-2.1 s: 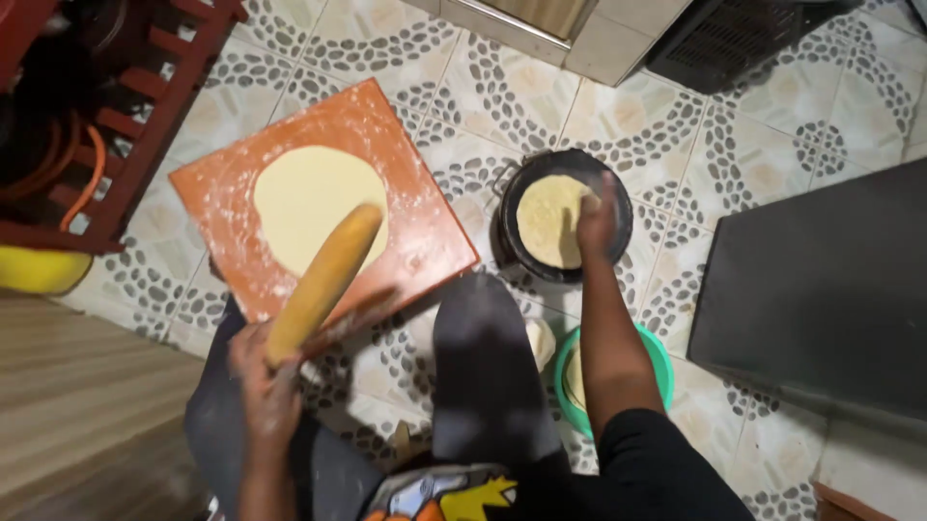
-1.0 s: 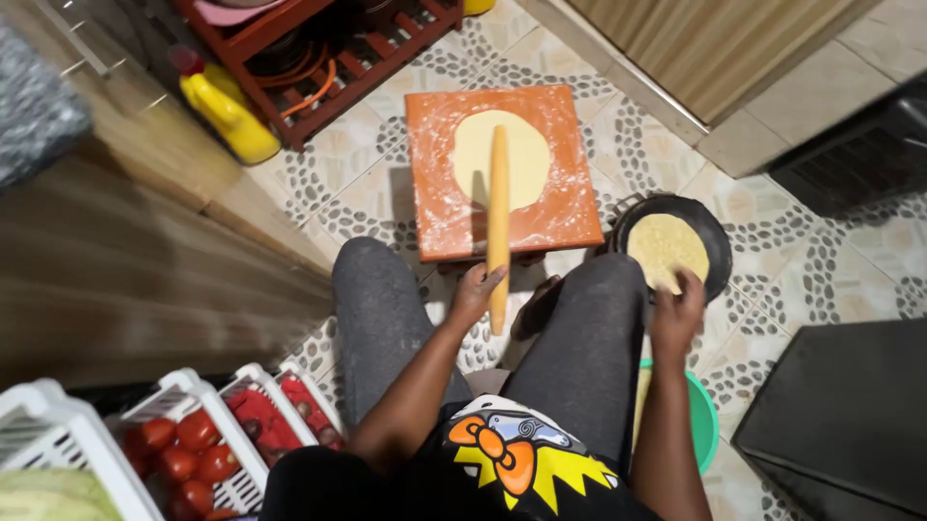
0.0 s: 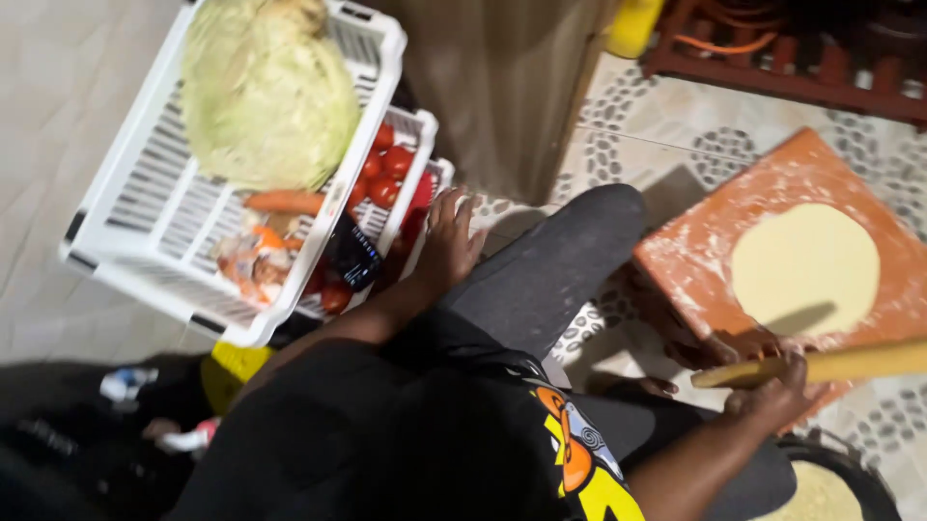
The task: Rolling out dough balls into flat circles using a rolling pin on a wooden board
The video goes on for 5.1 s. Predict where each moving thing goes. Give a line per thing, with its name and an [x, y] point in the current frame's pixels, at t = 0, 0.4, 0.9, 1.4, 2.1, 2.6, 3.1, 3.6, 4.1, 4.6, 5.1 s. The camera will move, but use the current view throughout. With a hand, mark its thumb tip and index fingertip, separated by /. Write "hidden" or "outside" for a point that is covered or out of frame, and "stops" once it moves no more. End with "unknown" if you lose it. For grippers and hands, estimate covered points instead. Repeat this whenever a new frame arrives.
wooden rolling pin: [833, 365] [803, 357] [795, 351] [795, 341] [836, 202] [788, 112] [799, 112] [778, 128] [804, 123] [816, 152] [815, 154]
cooked flatbread: [814, 496] [814, 496] [814, 496] [814, 496] [814, 496] [814, 496] [814, 496] [814, 496] [814, 496] [867, 515] [758, 502]
left hand: [485, 229]/[479, 197] [403, 264]/[359, 238] [372, 232]/[334, 223] [687, 305]/[692, 266] [738, 266]/[728, 236] [754, 178]/[732, 175] [766, 174]/[745, 177] [736, 192]/[716, 175] [722, 204]/[719, 189] [754, 212]/[740, 208] [747, 213]/[736, 210]
right hand: [796, 353]/[831, 362] [788, 340]/[821, 339] [777, 335]/[819, 343] [745, 331]/[746, 330] [790, 338]/[787, 317] [746, 227]/[796, 235] [735, 219]/[796, 214] [778, 368]/[819, 367] outside [812, 453]/[842, 482] [708, 503]/[718, 483]

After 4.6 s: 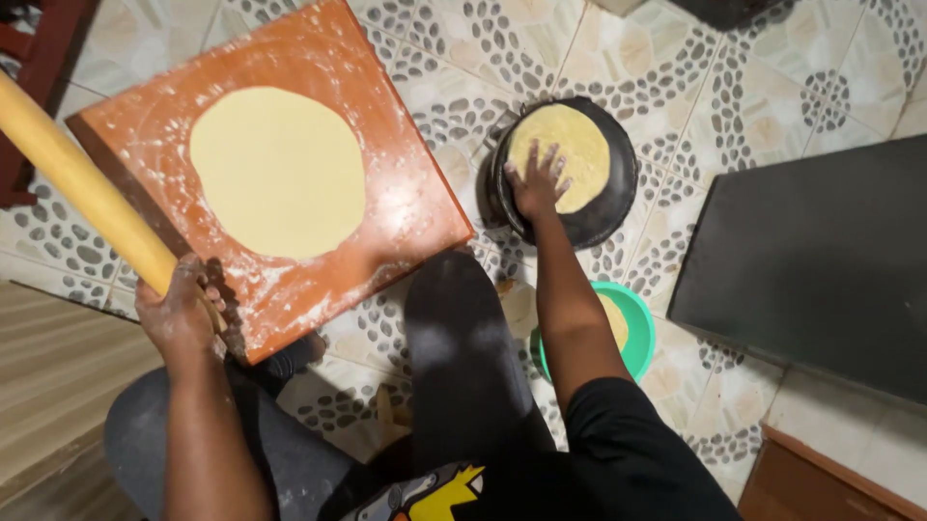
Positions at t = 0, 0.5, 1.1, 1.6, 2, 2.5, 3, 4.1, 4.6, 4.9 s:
wooden rolling pin: [87, 188] [89, 192] [130, 258] [284, 198] [277, 147] [293, 170] [274, 177] [339, 159] [408, 135] [387, 131]
cooked flatbread: [559, 158] [546, 246] [665, 351] [590, 336] stops
rolled raw dough circle: [277, 172] [277, 172] [277, 172] [277, 172] [277, 172] [279, 161] [273, 168] [293, 209] [318, 161] [321, 161]
left hand: [192, 256]/[188, 267] [195, 260]/[190, 271] [183, 275]/[166, 284] [260, 296]/[224, 279] [118, 155]/[61, 129] [213, 167]/[201, 169] [216, 154]/[210, 156] [280, 207]/[257, 183] [286, 157]/[277, 151] [288, 151]/[281, 151]
right hand: [507, 165]/[536, 139] [548, 275]/[532, 255] [664, 353]/[667, 337] [522, 291]/[544, 252] [367, 241]/[390, 195] [341, 249]/[359, 224] [320, 261]/[339, 225] [379, 220]/[341, 223] [379, 212]/[394, 183] [371, 210]/[383, 191]

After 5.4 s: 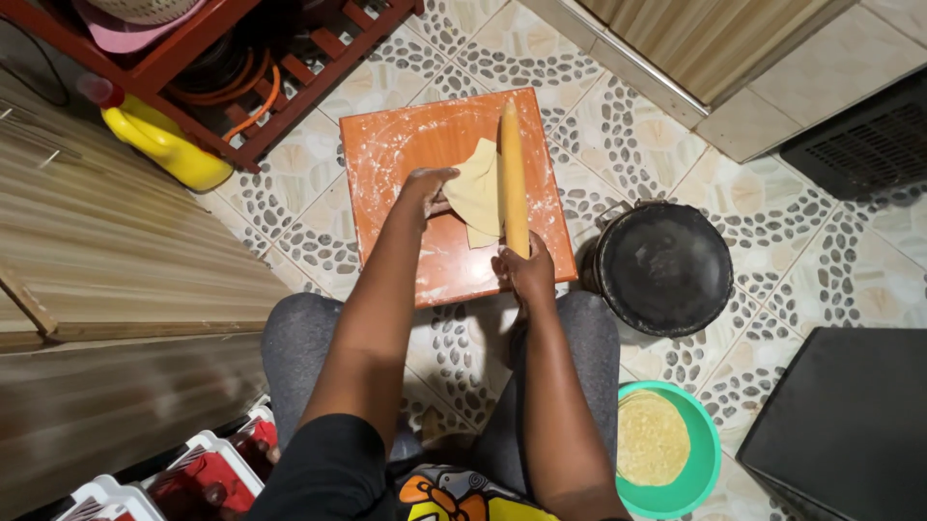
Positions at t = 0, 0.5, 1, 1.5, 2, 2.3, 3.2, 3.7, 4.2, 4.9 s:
wooden rolling pin: [514, 185] [501, 195] [507, 176] [511, 185] [491, 191] [422, 196] [405, 205] [399, 213] [408, 227] [470, 184]
rolled raw dough circle: [477, 192] [452, 190] [448, 192] [443, 194] [443, 194] [443, 194] [457, 189] [448, 190] [411, 191] [478, 151]
left hand: [458, 168]/[449, 174] [398, 166]/[383, 160] [447, 258]/[430, 220] [445, 260]/[427, 214] [443, 267]/[427, 227] [450, 229]/[440, 207] [441, 227]/[425, 217] [432, 231]/[420, 223] [419, 244]/[443, 247] [487, 232]/[483, 212]
right hand: [494, 249]/[508, 234] [484, 256]/[502, 238] [496, 236]/[509, 229] [502, 240]/[512, 235] [479, 246]/[496, 238] [445, 260]/[457, 244] [508, 181]/[515, 187] [483, 170]/[489, 172] [445, 231]/[446, 229] [480, 252]/[490, 244]

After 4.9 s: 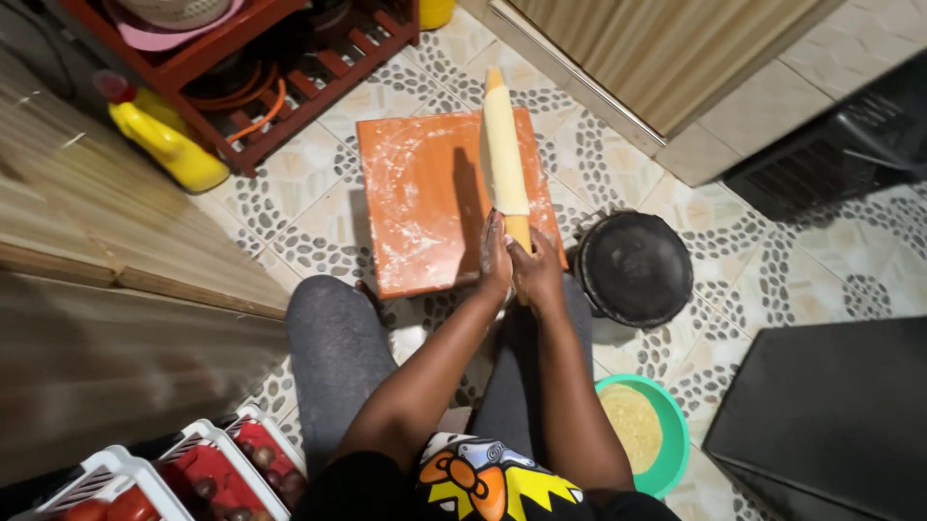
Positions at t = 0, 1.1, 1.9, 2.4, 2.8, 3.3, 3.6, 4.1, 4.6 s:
wooden rolling pin: [507, 171] [652, 242] [635, 437] [670, 403] stops
rolled raw dough circle: [503, 152] [632, 231] [674, 258] [652, 267] [651, 265] [642, 278] stops
left hand: [500, 229]/[495, 212] [476, 246]/[477, 239] [647, 256]/[648, 244] [636, 284]/[644, 262] [636, 280]/[651, 252] [637, 283]/[644, 253] [633, 279]/[646, 249] [608, 292]/[610, 277] [628, 280]/[637, 247]
right hand: [506, 236]/[512, 231] [615, 298]/[631, 294] [579, 444]/[601, 464] [652, 303]/[672, 294] [640, 292]/[665, 286] [637, 277]/[656, 267] [631, 277]/[653, 269] [630, 268]/[648, 256] [625, 272]/[655, 265]

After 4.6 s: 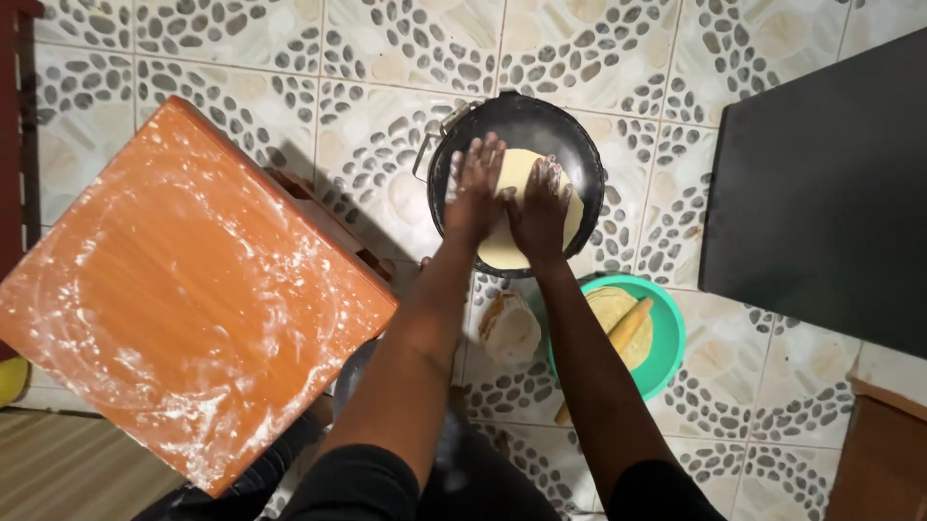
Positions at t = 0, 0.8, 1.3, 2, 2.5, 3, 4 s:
left hand: [513, 195]/[500, 147] [501, 171]/[512, 137] [523, 184]/[513, 146] [514, 185]/[503, 154] [513, 190]/[497, 147] [507, 180]/[495, 141] unknown
right hand: [502, 195]/[533, 159] [546, 201]/[566, 154] [517, 183]/[542, 154] [513, 184]/[536, 153] [507, 190]/[529, 156] [518, 178]/[546, 151] [458, 205]/[474, 168]

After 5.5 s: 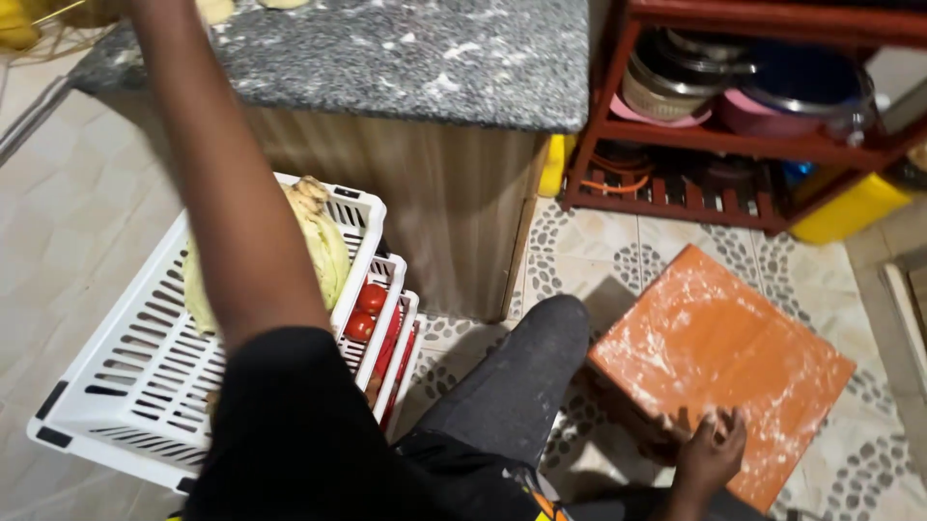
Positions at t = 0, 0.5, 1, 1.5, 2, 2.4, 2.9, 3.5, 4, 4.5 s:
small dough ball: hidden hidden hidden [567, 170] [706, 355] [732, 358] [764, 358] [724, 337] [724, 323] [764, 373]
right hand: [721, 419]/[742, 409] [732, 436]/[742, 428] [729, 435]/[728, 422] [708, 404]/[709, 391] [776, 369]/[747, 340] [762, 342]/[752, 325] [763, 334]/[773, 319] [722, 329]/[752, 319] [798, 339]/[811, 328] [817, 373]/[806, 340]

